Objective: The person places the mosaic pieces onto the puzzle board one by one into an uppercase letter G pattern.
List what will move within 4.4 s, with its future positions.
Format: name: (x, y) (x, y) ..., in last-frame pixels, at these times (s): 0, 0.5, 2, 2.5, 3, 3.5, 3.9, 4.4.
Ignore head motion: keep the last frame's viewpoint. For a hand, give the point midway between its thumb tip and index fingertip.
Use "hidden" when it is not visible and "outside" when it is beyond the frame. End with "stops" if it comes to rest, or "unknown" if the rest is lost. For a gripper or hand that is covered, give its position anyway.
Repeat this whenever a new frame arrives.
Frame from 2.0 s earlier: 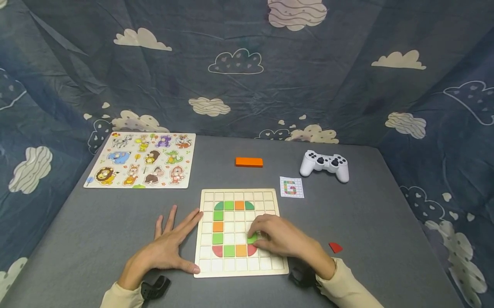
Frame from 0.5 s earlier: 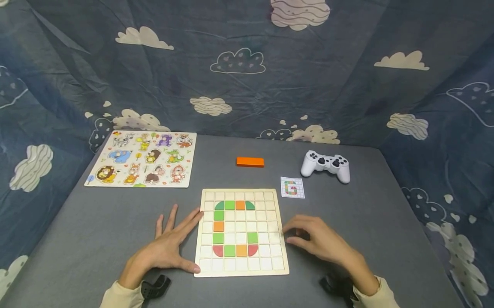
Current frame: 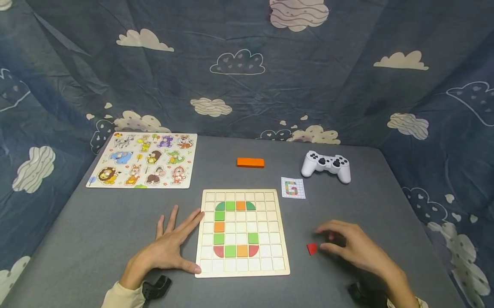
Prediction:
red quarter-circle mosaic piece: (338, 248) (338, 248) (333, 245) (317, 238) (298, 231) (273, 225) (259, 223) (252, 225)
right hand: (322, 238) (341, 244) (337, 241) (321, 234) (301, 228) (277, 221) (263, 219) (256, 221)

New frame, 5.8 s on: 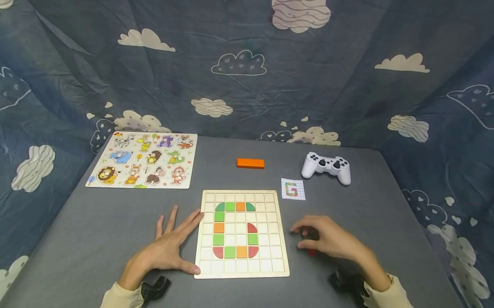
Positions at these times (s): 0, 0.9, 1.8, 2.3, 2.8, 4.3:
red quarter-circle mosaic piece: (312, 252) (312, 252) (310, 244) (304, 235) (287, 227) (241, 225)
right hand: (301, 238) (316, 249) (314, 244) (306, 232) (292, 226) (248, 221)

